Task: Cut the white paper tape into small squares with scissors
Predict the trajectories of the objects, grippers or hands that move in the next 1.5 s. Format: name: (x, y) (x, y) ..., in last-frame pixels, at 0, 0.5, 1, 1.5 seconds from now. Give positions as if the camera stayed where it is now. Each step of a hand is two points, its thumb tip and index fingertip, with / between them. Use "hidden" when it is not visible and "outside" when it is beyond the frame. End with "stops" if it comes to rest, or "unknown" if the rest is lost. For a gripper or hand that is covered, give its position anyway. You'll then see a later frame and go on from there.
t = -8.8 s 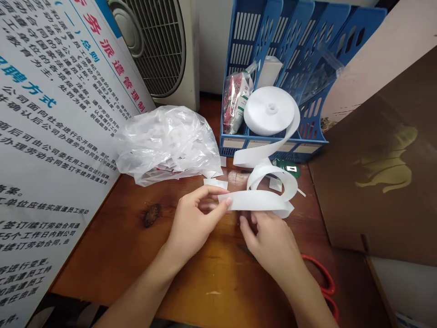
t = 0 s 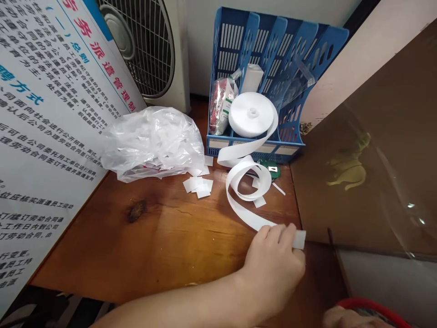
curled white tape strip: (244, 191) (233, 183) (238, 199) (238, 202)
small white tape square: (298, 240) (225, 235) (210, 236) (213, 247)
left hand: (294, 259)/(292, 261) (219, 228)/(209, 236) (203, 234)/(195, 243) (211, 252)/(202, 248)

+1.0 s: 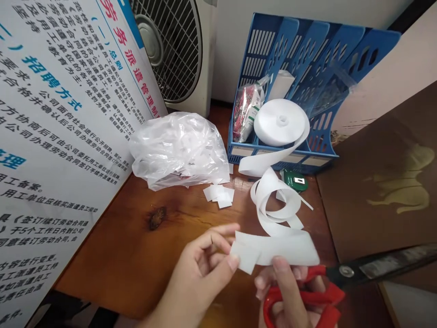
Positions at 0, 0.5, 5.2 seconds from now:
small white tape square: (246, 258) (247, 270) (233, 260)
left hand: (239, 255)/(228, 264) (246, 276)/(234, 270) (237, 254)/(237, 252)

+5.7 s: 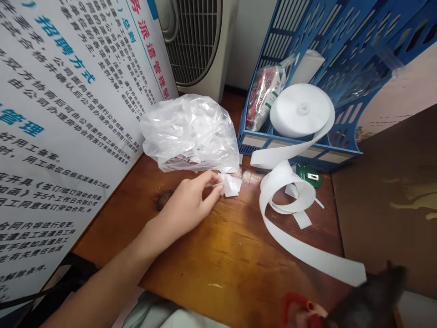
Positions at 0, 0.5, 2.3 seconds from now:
red-handled scissors: hidden (377, 285) (351, 312)
curled white tape strip: (283, 211) (283, 211) (269, 203)
left hand: (224, 189)/(224, 191) (232, 191)/(235, 192) (265, 269)/(250, 252)

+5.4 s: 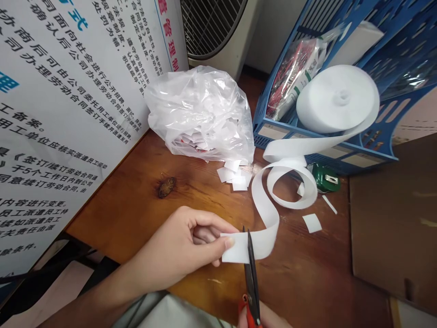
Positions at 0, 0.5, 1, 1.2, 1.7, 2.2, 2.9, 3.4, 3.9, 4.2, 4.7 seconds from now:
red-handled scissors: hidden hidden hidden (332, 261) outside (425, 324) (372, 307) (362, 294) (334, 300) (343, 313) (342, 297)
curled white tape strip: (274, 199) (283, 197) (283, 197) (284, 198) (293, 202) (286, 202) (290, 201) (290, 202) (289, 203) (284, 202) (282, 200)
small white tape square: (235, 248) (232, 225) (237, 179) (237, 180) (231, 177) (233, 179) hidden hidden hidden hidden hidden
small white tape square: hidden hidden hidden hidden hidden hidden (241, 208) (229, 190) (268, 262) (267, 251) (265, 250)
left hand: (237, 242)/(238, 240) (231, 221)/(234, 219) (230, 181)/(235, 176) (232, 184)/(236, 180) (227, 182)/(230, 168) (227, 183)/(236, 179) (245, 210)/(240, 197) (226, 194)/(234, 158) (273, 263)/(261, 259) (277, 250)/(258, 243) (278, 254)/(268, 241)

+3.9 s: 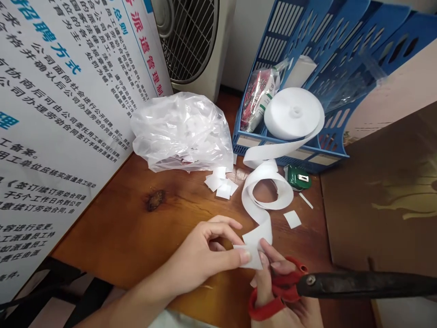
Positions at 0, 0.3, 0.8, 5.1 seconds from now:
red-handled scissors: (305, 283) (310, 292) (309, 277) hidden
small white tape square: (248, 257) (248, 248) (246, 247) (199, 182)
left hand: (252, 257)/(243, 256) (255, 245)/(241, 242) (255, 248)/(250, 239) (237, 220)/(241, 221)

